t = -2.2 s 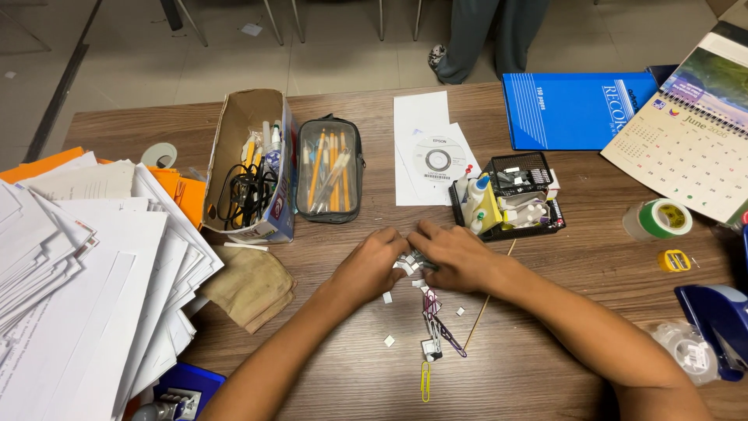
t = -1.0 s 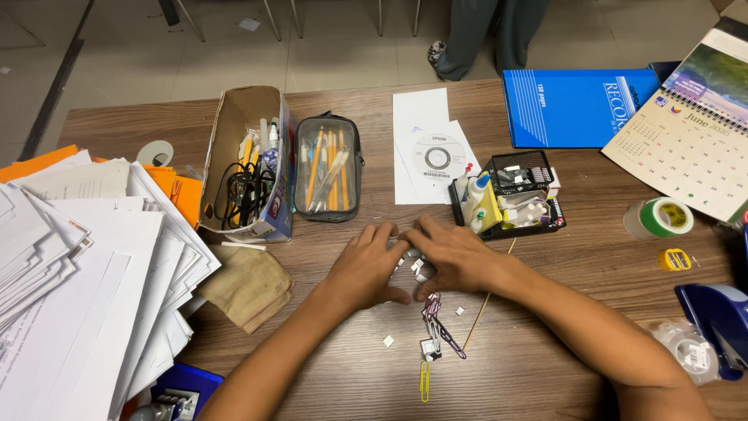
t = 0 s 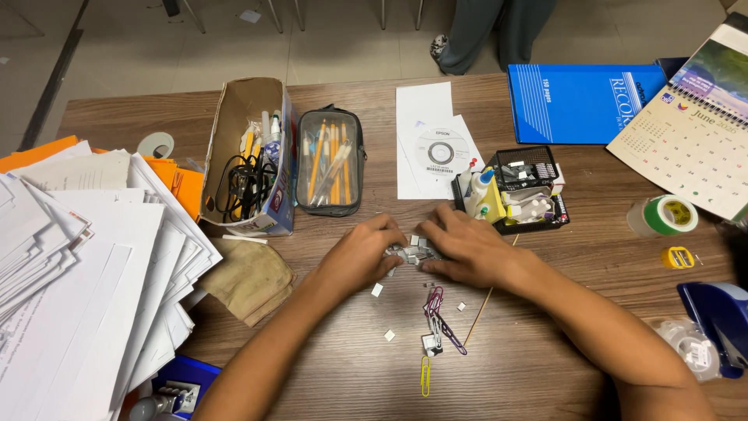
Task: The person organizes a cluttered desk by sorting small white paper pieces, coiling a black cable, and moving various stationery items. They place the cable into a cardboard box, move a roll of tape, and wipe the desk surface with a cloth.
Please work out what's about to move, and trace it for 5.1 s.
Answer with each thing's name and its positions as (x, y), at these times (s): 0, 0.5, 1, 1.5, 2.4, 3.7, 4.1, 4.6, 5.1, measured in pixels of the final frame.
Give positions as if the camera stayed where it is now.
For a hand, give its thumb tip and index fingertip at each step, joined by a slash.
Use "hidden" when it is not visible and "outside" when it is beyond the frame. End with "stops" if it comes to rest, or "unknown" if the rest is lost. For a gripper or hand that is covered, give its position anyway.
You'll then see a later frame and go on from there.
bunch of small white and silver pieces: (410, 251) (407, 250) (409, 251) (408, 244) hidden (390, 242) (369, 225) (361, 226) (362, 225)
left hand: (402, 265)/(406, 246) (396, 276)/(404, 235) (403, 275)/(409, 236) (410, 258)/(406, 232) (410, 256)/(396, 234) (387, 221)/(403, 221) (362, 205)/(375, 209) (357, 209)/(364, 207) (359, 209)/(365, 206)
right hand: (427, 268)/(421, 231) (427, 261)/(411, 230) (423, 272)/(418, 230) (417, 258)/(414, 229) (421, 258)/(404, 237) (415, 246)/(401, 234) (432, 272)/(412, 236) (410, 260)/(397, 226) (402, 260)/(394, 247)

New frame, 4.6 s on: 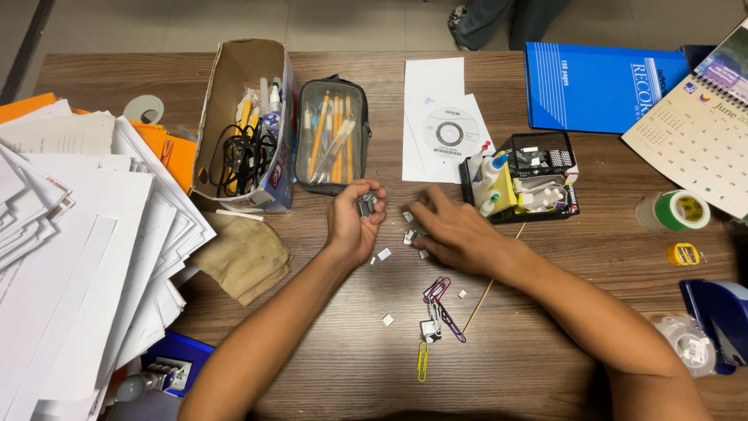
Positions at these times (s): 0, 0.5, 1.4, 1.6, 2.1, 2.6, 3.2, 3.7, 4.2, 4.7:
bunch of small white and silver pieces: (367, 205) (369, 204) (403, 230) (404, 231) (414, 221) (435, 213) (425, 214) (421, 217) (421, 221) (432, 218)
left hand: (365, 187)/(372, 185) (366, 186)/(373, 184) (396, 200)/(419, 202) (398, 202)/(418, 205) (413, 191)/(425, 196) (432, 182)/(447, 197) (414, 183)/(444, 190) (412, 185)/(440, 188) (420, 191)/(437, 193) (428, 190)/(449, 197)
right hand: (418, 243)/(406, 207) (410, 242)/(403, 229) (415, 237)/(407, 217) (419, 232)/(413, 214) (435, 215)/(435, 210) (553, 155)/(550, 143) (448, 230)/(443, 211) (440, 226)/(438, 210) (440, 229)/(436, 213) (516, 198)/(506, 164)

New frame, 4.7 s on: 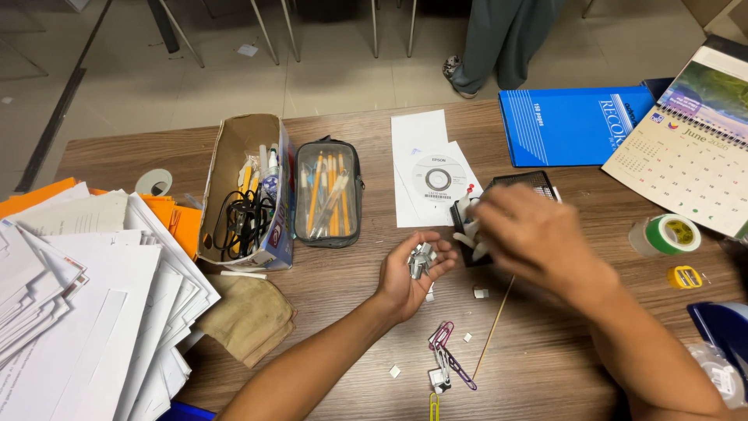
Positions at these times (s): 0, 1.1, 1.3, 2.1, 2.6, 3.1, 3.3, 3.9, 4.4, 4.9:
left hand: (415, 234)/(436, 238) (399, 230)/(434, 230) (401, 232)/(433, 231) (415, 234)/(420, 245) (396, 231)/(437, 238) (397, 233)/(433, 241) (403, 235)/(423, 241) (410, 235)/(425, 246) (396, 230)/(430, 240) (398, 232)/(432, 240)
right hand: (489, 237)/(475, 207) (435, 277)/(412, 253) (427, 270)/(413, 253) (520, 206)/(501, 186) (437, 291)/(412, 264) (429, 274)/(421, 262) (438, 269)/(426, 255) (534, 208)/(518, 182) (428, 286)/(411, 269) (424, 275)/(415, 262)

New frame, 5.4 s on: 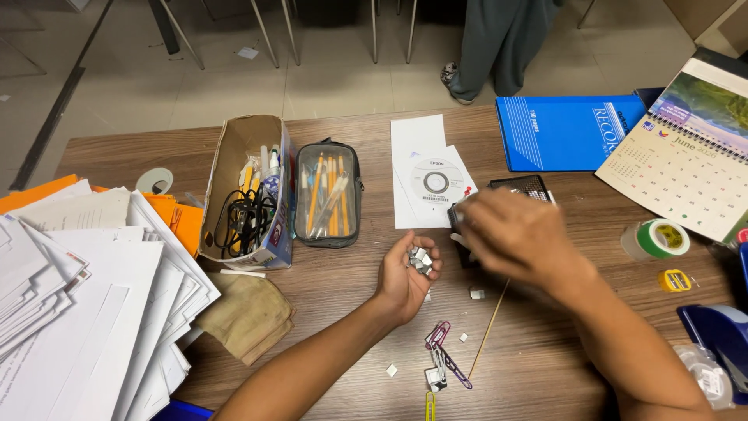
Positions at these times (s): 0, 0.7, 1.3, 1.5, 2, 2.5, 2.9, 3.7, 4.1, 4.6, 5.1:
bunch of small white and silver pieces: (420, 260) (418, 257) (418, 257) (417, 260) (417, 269) (413, 265) (408, 254) (406, 250) (425, 270) (427, 269) hidden
left hand: (409, 233)/(426, 245) (406, 231)/(426, 244) (404, 235)/(440, 238) (409, 236)/(438, 245) (420, 240)/(424, 256) (417, 237)/(416, 257) (400, 232)/(414, 251) (400, 231)/(408, 239) (430, 249)/(443, 236) (423, 244)/(447, 243) (404, 236)/(453, 248)
right hand: (466, 224)/(464, 209) (528, 202)/(506, 173) (445, 276)/(419, 254) (437, 275)/(420, 259) (483, 235)/(475, 214) (472, 223)/(476, 202) (421, 292)/(406, 283) (423, 278)/(417, 263) (513, 207)/(520, 190) (465, 250)/(461, 235) (435, 287)/(420, 265)

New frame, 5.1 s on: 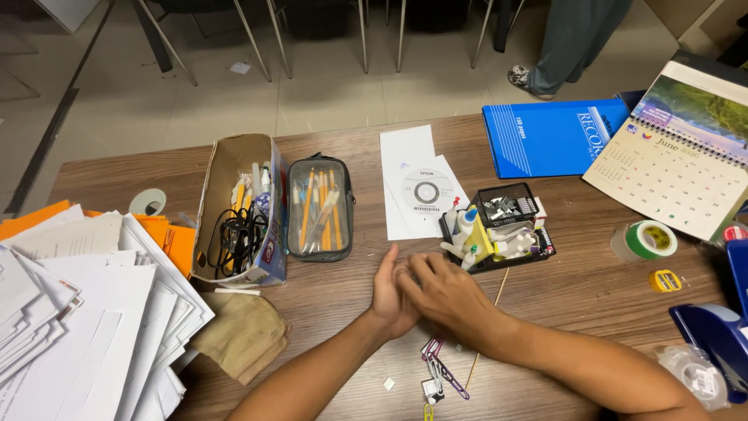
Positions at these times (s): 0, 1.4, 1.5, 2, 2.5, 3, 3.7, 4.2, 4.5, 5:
left hand: (391, 246)/(440, 255) (411, 255)/(442, 262) (412, 255)/(441, 266) (411, 251)/(441, 268) (402, 249)/(439, 260) (392, 246)/(444, 257) (392, 247)/(442, 253) (412, 260)/(437, 259) (416, 266)/(437, 265) (418, 255)/(438, 270)
right hand: (422, 295)/(406, 275) (432, 287)/(418, 275) (435, 293)/(418, 280) (514, 204)/(502, 190) (473, 222)/(481, 207) (419, 309)/(395, 296) (428, 293)/(418, 279) (431, 293)/(421, 273) (434, 302)/(422, 282) (469, 231)/(480, 221)

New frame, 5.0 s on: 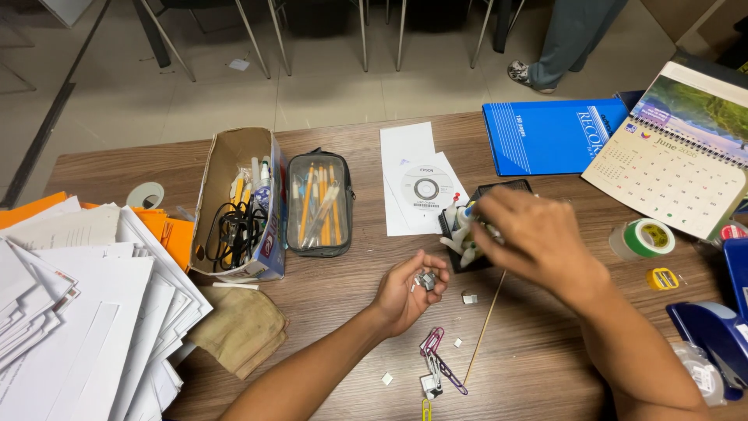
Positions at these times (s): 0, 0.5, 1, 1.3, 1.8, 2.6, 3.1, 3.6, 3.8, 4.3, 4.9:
bunch of small white and silver pieces: (425, 280) (425, 280) (425, 280) (424, 279) hidden hidden hidden (415, 280) (416, 278) (402, 270) hidden
left hand: (420, 251)/(440, 266) (419, 250)/(440, 267) (419, 250)/(440, 267) (417, 248)/(442, 264) (398, 243)/(448, 245) (404, 245)/(445, 248) (410, 248)/(435, 256) (417, 249)/(424, 268) (415, 247)/(425, 265) (387, 235)/(420, 245) (450, 192)/(479, 196)
right hand: (474, 226)/(485, 217) (498, 207)/(502, 194) (491, 208)/(504, 192) (481, 219)/(498, 201) (432, 295)/(405, 272) (425, 285)/(414, 269) (429, 291)/(412, 276) (520, 188)/(503, 174) (501, 183)/(496, 171) (441, 254)/(441, 246) (464, 237)/(457, 221)

